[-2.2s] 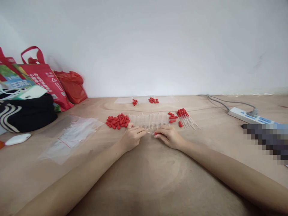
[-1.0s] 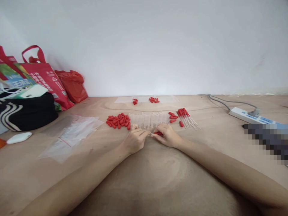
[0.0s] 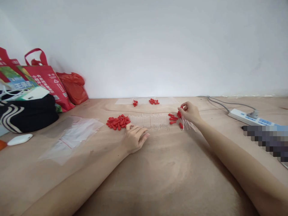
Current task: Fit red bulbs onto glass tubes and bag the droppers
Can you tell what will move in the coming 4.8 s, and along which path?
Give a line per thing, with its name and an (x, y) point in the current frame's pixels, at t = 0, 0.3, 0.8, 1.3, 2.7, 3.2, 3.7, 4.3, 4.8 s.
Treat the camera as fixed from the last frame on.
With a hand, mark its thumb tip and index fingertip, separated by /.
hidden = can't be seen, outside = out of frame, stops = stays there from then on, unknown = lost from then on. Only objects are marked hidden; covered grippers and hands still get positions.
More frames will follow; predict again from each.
red rubber bulb: (181, 125) (181, 125) (186, 123) (187, 123) (158, 133) (158, 135) (157, 138) (158, 139) (160, 137)
clear glass tube: hidden hidden hidden hidden (149, 133) (149, 135) stops
left hand: (148, 134)/(148, 133) (147, 134)/(147, 134) (138, 130)/(140, 127) (143, 114)/(139, 115) (148, 135)/(151, 134) (149, 136)/(150, 137) (149, 138)/(153, 137) (150, 139)/(153, 140) (147, 137)/(147, 139)
right hand: (180, 108)/(181, 107) (175, 112)/(176, 111) (180, 124)/(182, 124) (182, 122)/(184, 125) (159, 135)/(155, 134) (158, 137)/(154, 136) (156, 139)/(154, 139) (154, 142)/(154, 140) (158, 140)/(157, 138)

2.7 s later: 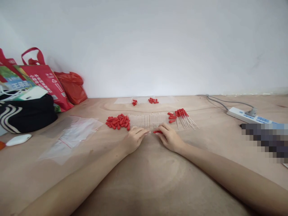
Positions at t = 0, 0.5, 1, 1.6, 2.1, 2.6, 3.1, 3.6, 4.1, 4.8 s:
red rubber bulb: (157, 132) (156, 134) (156, 137) (157, 138) (159, 136) (158, 136) (166, 114) (178, 111) (175, 113) hidden
clear glass tube: (148, 133) (148, 134) (149, 137) (149, 138) (149, 136) (149, 136) (159, 125) (177, 121) hidden hidden
left hand: (147, 134)/(150, 133) (148, 135)/(149, 136) (148, 137)/(152, 136) (149, 138)/(152, 139) (146, 136)/(146, 138) (146, 136)/(147, 138) (148, 137)/(150, 133) (148, 137)/(149, 135) (148, 137)/(149, 136) (142, 125)/(141, 126)
right hand: (158, 134)/(154, 133) (157, 136)/(153, 135) (156, 138)/(153, 138) (153, 141)/(154, 139) (157, 139)/(156, 137) (155, 139)/(154, 138) (165, 113)/(163, 107) (177, 110)/(177, 108) (170, 113)/(170, 113) (168, 113)/(168, 113)

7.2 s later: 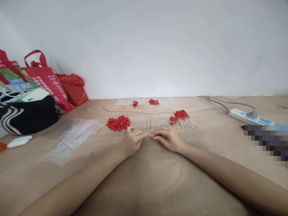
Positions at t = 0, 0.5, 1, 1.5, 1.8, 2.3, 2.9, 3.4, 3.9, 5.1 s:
red rubber bulb: (158, 136) (157, 138) (158, 137) (158, 139) (157, 140) (157, 138) (156, 136) (183, 111) hidden hidden
clear glass tube: (149, 136) (150, 138) (150, 137) (149, 138) (149, 140) (149, 138) (147, 137) (186, 121) hidden hidden
red rubber bulb: (173, 119) (173, 119) (173, 119) (173, 119) (173, 119) (173, 119) (173, 119) (173, 119) (173, 119) (164, 120)
left hand: (144, 135)/(149, 136) (140, 137)/(149, 137) (142, 137)/(149, 138) (147, 138)/(146, 141) (148, 139)/(147, 142) (147, 138)/(147, 141) (145, 137)/(145, 140) (146, 135)/(147, 133) (148, 125)/(148, 123) (143, 133)/(146, 133)
right hand: (156, 138)/(152, 137) (156, 140)/(153, 140) (156, 140)/(153, 139) (156, 141)/(153, 140) (154, 143)/(152, 143) (157, 141)/(154, 140) (158, 140)/(155, 133) (180, 106)/(179, 107) (174, 113)/(175, 113) (164, 120)/(163, 118)

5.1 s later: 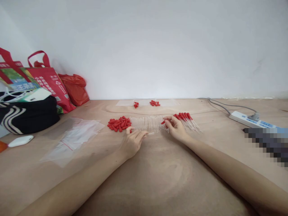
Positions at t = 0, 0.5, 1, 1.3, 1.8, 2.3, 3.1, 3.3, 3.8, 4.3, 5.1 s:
red rubber bulb: (165, 122) (159, 134) (159, 136) (158, 138) (159, 139) (160, 140) (160, 138) (160, 140) (159, 140) (170, 114) (193, 116)
clear glass tube: (148, 134) (149, 136) (151, 136) (151, 137) (151, 139) (152, 139) (151, 138) (151, 140) (150, 140) (161, 125) (199, 125)
left hand: (144, 134)/(147, 134) (145, 135)/(147, 137) (145, 136)/(150, 137) (144, 137)/(151, 138) (144, 138)/(152, 139) (144, 138)/(152, 139) (149, 138)/(148, 140) (150, 139)/(149, 142) (150, 139)/(150, 142) (148, 136)/(150, 134) (149, 137)/(150, 139)
right hand: (166, 121)/(164, 120) (158, 137)/(156, 136) (157, 139)/(153, 137) (157, 140)/(154, 141) (158, 141)/(155, 142) (157, 143)/(155, 144) (156, 141)/(155, 139) (156, 143)/(156, 142) (154, 143)/(154, 142) (168, 115)/(166, 108) (190, 114)/(196, 113)

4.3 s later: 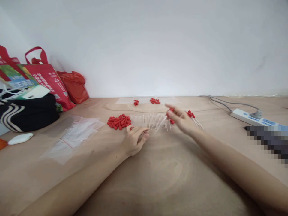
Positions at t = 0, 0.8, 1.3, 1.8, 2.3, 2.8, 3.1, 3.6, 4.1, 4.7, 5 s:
red rubber bulb: (170, 112) (194, 114) hidden hidden hidden hidden hidden hidden hidden hidden hidden
clear glass tube: (162, 123) (199, 123) hidden hidden hidden hidden hidden hidden hidden hidden hidden
red rubber bulb: hidden (175, 120) (175, 120) (175, 119) (179, 107) (164, 129) (162, 131) (160, 134) (161, 135) (160, 137) (158, 138)
clear glass tube: hidden hidden hidden hidden (149, 120) (152, 130) (152, 132) (151, 133) (153, 135) (152, 137) (152, 137)
left hand: (148, 134)/(150, 131) (148, 135)/(149, 137) (147, 133)/(147, 133) (150, 120)/(148, 122) (149, 120)/(146, 119) (148, 129)/(150, 128) (147, 132)/(150, 133) (146, 133)/(150, 134) (143, 134)/(152, 135) (145, 136)/(152, 138) (146, 136)/(151, 139)
right hand: (169, 112)/(166, 106) (191, 112)/(197, 111) (182, 114)/(184, 114) (175, 122)/(175, 122) (177, 110)/(175, 104) (163, 129)/(164, 122) (162, 133)/(158, 132) (160, 136)/(157, 135) (160, 137)/(156, 136) (158, 140)/(156, 139) (156, 140)/(155, 140)

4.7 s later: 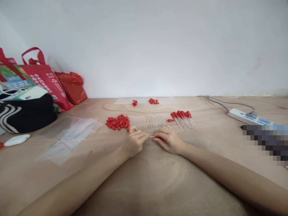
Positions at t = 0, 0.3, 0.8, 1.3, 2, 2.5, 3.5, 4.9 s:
red rubber bulb: (158, 137) (156, 138) (158, 133) (158, 133) (179, 109) (178, 114) hidden hidden
clear glass tube: (150, 137) (150, 137) (150, 135) (149, 134) (183, 120) hidden hidden hidden
red rubber bulb: (171, 121) (171, 121) (171, 121) (171, 121) (171, 121) (171, 121) (167, 127) (157, 134)
clear glass tube: hidden hidden hidden hidden hidden hidden (148, 121) (150, 133)
left hand: (143, 136)/(149, 138) (144, 137)/(149, 139) (147, 136)/(150, 137) (146, 135)/(149, 137) (148, 135)/(150, 130) (148, 135)/(149, 131) (150, 118)/(147, 117) (144, 134)/(150, 134)
right hand: (156, 140)/(154, 139) (154, 140)/(153, 140) (154, 138)/(152, 133) (155, 135)/(152, 134) (178, 111)/(176, 107) (173, 117)/(175, 115) (165, 130)/(163, 128) (156, 136)/(152, 135)

